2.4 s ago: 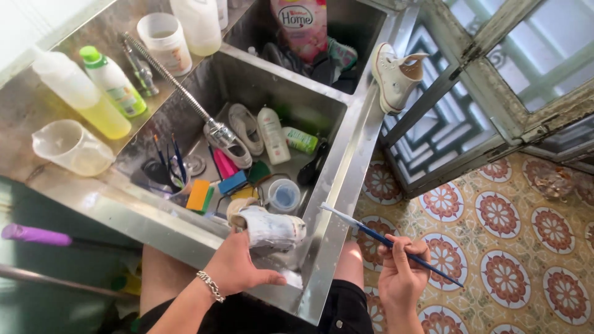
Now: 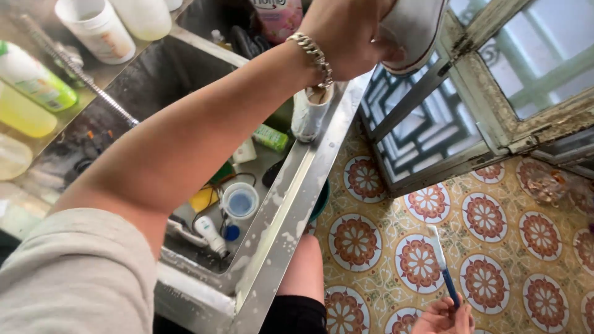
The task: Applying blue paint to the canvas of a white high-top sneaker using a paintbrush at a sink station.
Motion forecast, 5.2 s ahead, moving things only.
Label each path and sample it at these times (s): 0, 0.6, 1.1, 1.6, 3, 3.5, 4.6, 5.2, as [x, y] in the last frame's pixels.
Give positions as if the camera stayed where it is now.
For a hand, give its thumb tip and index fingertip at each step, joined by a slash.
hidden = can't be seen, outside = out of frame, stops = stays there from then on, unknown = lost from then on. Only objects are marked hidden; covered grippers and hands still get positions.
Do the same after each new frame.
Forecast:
white high-top sneaker with star logo: [410, 32] [122, 250] [126, 244] [145, 238] [150, 232] [148, 234] [155, 233] [155, 232]
long blue paintbrush: hidden [275, 206] [239, 185] [283, 204] [231, 284] [209, 272] [245, 289] [243, 299]
left hand: [397, 62]/[372, 32] [142, 295]/[128, 286] [142, 292]/[134, 271] [171, 281]/[161, 266] [180, 278]/[163, 264] stops

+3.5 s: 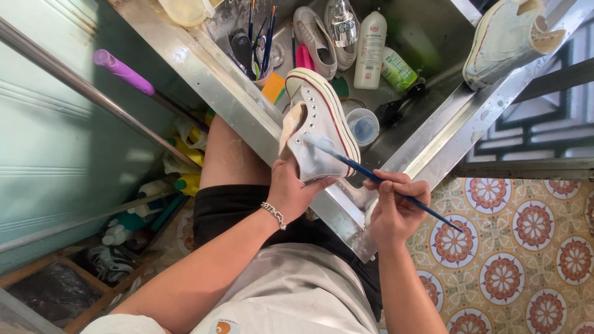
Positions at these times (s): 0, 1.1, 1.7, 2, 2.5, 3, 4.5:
long blue paintbrush: [382, 184] [399, 209] [399, 217] [388, 222] [405, 218] [410, 223] [394, 108]
right hand: [385, 183]/[393, 191] [405, 204]/[410, 216] [403, 211]/[407, 222] [390, 213]/[396, 225] [408, 211]/[413, 223] [407, 218]/[414, 229] [384, 108]/[387, 110]

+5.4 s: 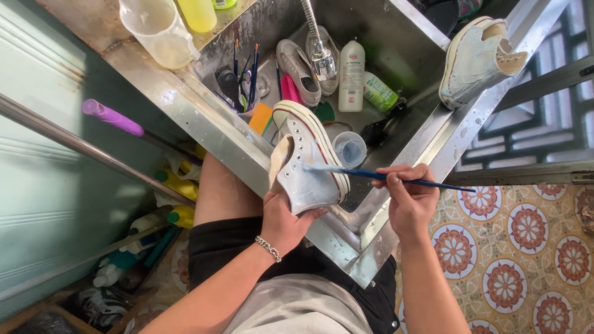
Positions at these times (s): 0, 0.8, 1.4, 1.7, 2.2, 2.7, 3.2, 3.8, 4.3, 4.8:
long blue paintbrush: [390, 177] [390, 179] [395, 208] [381, 179] [385, 199] [345, 141] [385, 204] [390, 220] [396, 234] [424, 166]
right hand: [391, 171]/[401, 176] [389, 176]/[399, 185] [385, 201]/[397, 210] [369, 168]/[377, 179] [367, 185]/[375, 196] [331, 134]/[339, 142] [368, 190]/[373, 200] [377, 208]/[383, 220] [381, 223]/[389, 235] [409, 155]/[414, 163]

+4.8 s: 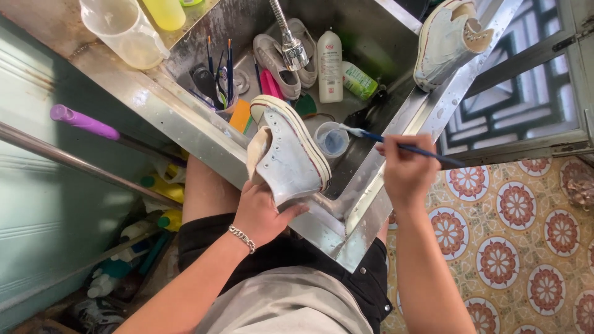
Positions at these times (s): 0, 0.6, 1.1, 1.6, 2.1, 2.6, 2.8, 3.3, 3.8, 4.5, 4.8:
white high-top sneaker with star logo: [287, 153] [303, 139] [316, 145] [314, 146] [320, 149] [333, 145] [328, 144] [306, 139] [273, 141] [251, 140] [251, 139]
long blue paintbrush: [401, 147] [361, 125] [405, 164] [394, 178] [399, 186] [397, 189] [415, 176] [392, 185] [374, 181] [349, 119] [403, 139]
left hand: [308, 205]/[291, 186] [260, 132]/[299, 119] [247, 138]/[315, 127] [226, 130]/[311, 116] [233, 138]/[320, 123] [250, 125]/[330, 115] [247, 124]/[320, 111] [219, 121]/[289, 105] [187, 133]/[256, 113] [163, 152]/[223, 128] [168, 152]/[228, 128]
right hand: [386, 137]/[391, 144] [352, 123]/[356, 126] [425, 159]/[431, 167] [408, 181]/[415, 188] [409, 190]/[416, 198] [404, 191]/[413, 199] [421, 180]/[426, 189] [393, 185]/[398, 193] [376, 172]/[383, 183] [335, 127]/[339, 128] [396, 128]/[404, 133]

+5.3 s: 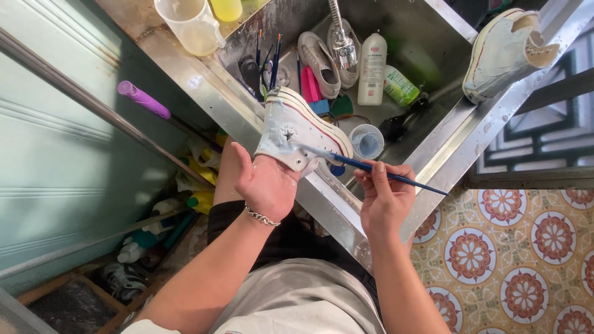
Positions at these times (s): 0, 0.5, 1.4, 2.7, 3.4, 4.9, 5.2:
long blue paintbrush: [371, 169] [381, 183] [384, 173] [448, 162] [422, 129] [411, 190] [398, 186]
left hand: [230, 143]/[282, 123] [227, 138]/[281, 122] [224, 146]/[272, 126] [221, 144]/[267, 128] [222, 143]/[269, 127] [224, 143]/[267, 124] [227, 140]/[270, 122]
right hand: [381, 165]/[384, 169] [388, 183]/[396, 189] [392, 167]/[397, 174] [438, 148]/[444, 157] [414, 124]/[417, 127] [409, 185]/[416, 195] [400, 183]/[407, 192]

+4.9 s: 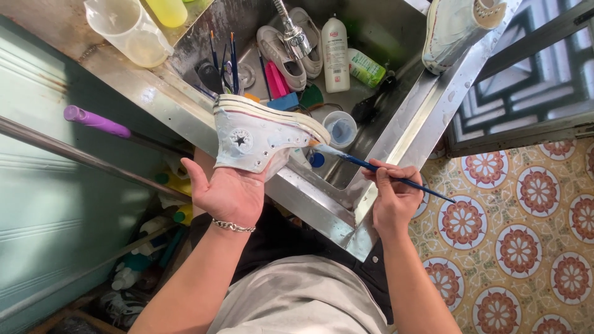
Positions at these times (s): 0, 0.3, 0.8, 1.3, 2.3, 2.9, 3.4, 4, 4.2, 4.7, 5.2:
white high-top sneaker with star logo: [263, 135] [262, 135] [258, 134] [257, 131] [293, 129] [307, 132] [310, 133] [312, 133] [308, 131] [313, 131] [308, 127]
long blue paintbrush: [382, 173] [370, 171] [357, 174] [355, 173] [415, 113] [402, 160] [395, 186] [380, 183] [399, 180] [397, 181] [403, 189]
left hand: [180, 157]/[229, 129] [183, 154]/[231, 127] [184, 158]/[232, 128] [182, 154]/[237, 125] [235, 149]/[282, 122] [245, 141]/[301, 120] [242, 136]/[301, 119] [243, 134]/[303, 114] [238, 133]/[298, 116] [239, 130]/[302, 116] [230, 120]/[295, 108]
right hand: [380, 168]/[388, 176] [371, 167]/[379, 175] [361, 174]/[369, 180] [360, 169]/[369, 177] [406, 104]/[414, 109] [412, 161]/[420, 168] [397, 181]/[408, 190] [392, 182]/[401, 189] [408, 180]/[415, 188] [400, 181]/[410, 190] [403, 185]/[412, 195]

